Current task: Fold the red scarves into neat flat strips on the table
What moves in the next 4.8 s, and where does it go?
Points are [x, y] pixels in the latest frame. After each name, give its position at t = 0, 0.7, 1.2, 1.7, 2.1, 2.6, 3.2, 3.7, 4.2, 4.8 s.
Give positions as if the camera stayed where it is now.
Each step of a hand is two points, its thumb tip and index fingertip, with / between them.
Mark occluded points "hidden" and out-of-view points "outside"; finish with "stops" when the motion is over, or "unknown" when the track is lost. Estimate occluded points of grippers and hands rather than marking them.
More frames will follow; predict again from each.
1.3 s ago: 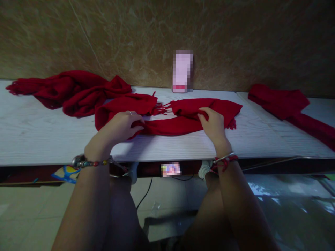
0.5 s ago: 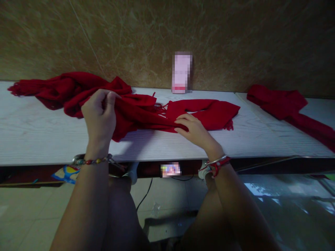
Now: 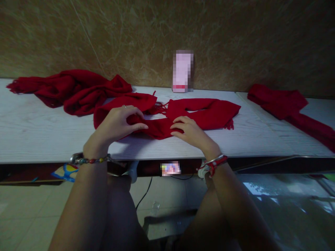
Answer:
red fringed scarf: [162, 128] [162, 125] [172, 114] [166, 118] [163, 118] [156, 116] [165, 115] [163, 117] [167, 117] [167, 112]
left hand: [148, 122]/[143, 121] [133, 129]/[137, 123] [146, 118]/[140, 101] [131, 108]/[134, 102] [127, 109]/[123, 114] [139, 123]/[130, 120] [113, 113]/[115, 115] [119, 114]/[122, 117] [121, 113]/[124, 112] [124, 106]/[120, 97]
right hand: [171, 131]/[169, 130] [176, 123]/[174, 125] [186, 112]/[188, 113] [171, 129]/[173, 130] [171, 128]/[172, 129] [152, 125]/[146, 110] [188, 114]/[182, 111] [170, 124]/[164, 118] [183, 117]/[178, 115] [154, 137]/[155, 122]

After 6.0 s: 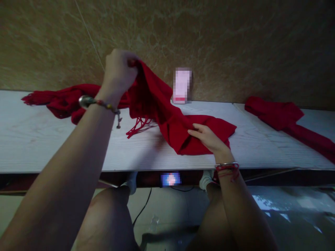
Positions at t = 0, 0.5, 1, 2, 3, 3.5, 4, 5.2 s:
red fringed scarf: [172, 120] [179, 125] [178, 122] [176, 123] [175, 121] [173, 122] [167, 123] [172, 122]
left hand: [136, 75]/[142, 73] [153, 122]/[153, 119] [126, 124]/[131, 117] [166, 132]/[166, 137] [149, 123]/[148, 127] [122, 118]/[125, 120] [141, 124]/[139, 133] [134, 114]/[133, 118]
right hand: [186, 132]/[189, 133] [187, 128]/[192, 133] [200, 124]/[202, 126] [193, 125]/[195, 126] [203, 124]/[206, 126] [231, 119]/[235, 123] [218, 121]/[219, 119] [219, 119]/[218, 121]

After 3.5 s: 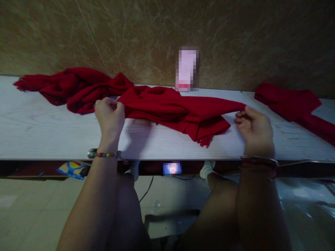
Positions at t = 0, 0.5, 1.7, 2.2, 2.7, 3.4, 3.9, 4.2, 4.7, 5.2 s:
red fringed scarf: [176, 109] [170, 111] [176, 109] [171, 115] [172, 114] [173, 112] [175, 114] [169, 114] [167, 112] [167, 112]
left hand: [120, 105]/[124, 107] [142, 112]/[139, 122] [133, 100]/[131, 105] [147, 113]/[148, 112] [161, 125]/[164, 119] [149, 108]/[149, 110] [128, 93]/[128, 99] [146, 113]/[147, 112] [159, 118]/[159, 117] [159, 117]/[161, 117]
right hand: [241, 108]/[246, 111] [225, 109]/[227, 107] [229, 105]/[227, 108] [209, 113]/[208, 113] [195, 117]/[189, 113] [216, 107]/[211, 108] [235, 103]/[231, 104] [211, 115]/[206, 116] [200, 117]/[194, 113] [193, 121]/[190, 121]

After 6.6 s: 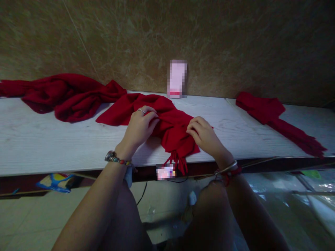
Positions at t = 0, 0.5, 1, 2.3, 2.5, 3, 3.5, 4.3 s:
red fringed scarf: [165, 120] [160, 117] [161, 117] [168, 114] stops
left hand: [157, 118]/[158, 119] [153, 120]/[154, 121] [152, 119]/[154, 120] [163, 119]/[162, 116] [166, 125]/[166, 120] [167, 120]/[168, 119] [169, 121]/[170, 121] [165, 117]/[165, 119]
right hand: [186, 129]/[186, 133] [184, 126]/[183, 131] [185, 127]/[184, 131] [197, 103]/[197, 108] [193, 107]/[192, 111] [186, 118]/[182, 110] [185, 118]/[180, 109] [198, 105]/[198, 108]

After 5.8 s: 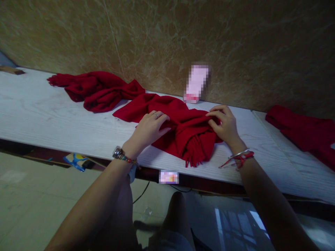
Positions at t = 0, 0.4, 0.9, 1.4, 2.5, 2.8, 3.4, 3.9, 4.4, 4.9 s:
red fringed scarf: [177, 121] [176, 122] [176, 122] [175, 122] [174, 122] [172, 124] [169, 123] [172, 123] stops
left hand: [168, 128]/[168, 121] [166, 124]/[168, 122] [166, 121]/[168, 122] [166, 121]/[168, 122] [152, 116]/[156, 116] [155, 121]/[156, 118] [147, 126]/[152, 124] [146, 127]/[150, 125] [153, 122]/[159, 119] [155, 124]/[161, 121]
right hand: [208, 118]/[204, 118] [208, 118]/[206, 118] [203, 124]/[202, 122] [197, 134]/[194, 131] [221, 112]/[217, 110] [207, 120]/[201, 116] [199, 125]/[201, 128] [203, 120]/[202, 123] [209, 115]/[209, 118] [206, 118]/[206, 121]

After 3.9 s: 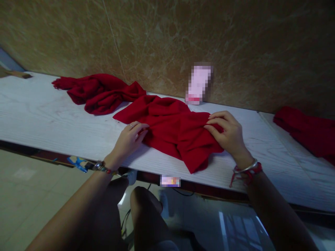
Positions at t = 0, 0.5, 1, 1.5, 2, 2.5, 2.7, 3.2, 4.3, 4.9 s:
left hand: [146, 130]/[150, 128] [153, 125]/[159, 122] [155, 127]/[161, 124] [158, 129]/[163, 126] [151, 122]/[156, 122] [166, 136]/[165, 138] [175, 143]/[172, 140] [170, 140]/[174, 139] [156, 135]/[164, 137] [171, 143]/[173, 140]
right hand: [205, 124]/[204, 127] [212, 118]/[211, 121] [208, 121]/[208, 124] [209, 121]/[208, 125] [217, 116]/[216, 120] [196, 151]/[196, 141] [199, 139]/[200, 142] [194, 143]/[192, 145] [213, 129]/[198, 133] [199, 145]/[196, 147]

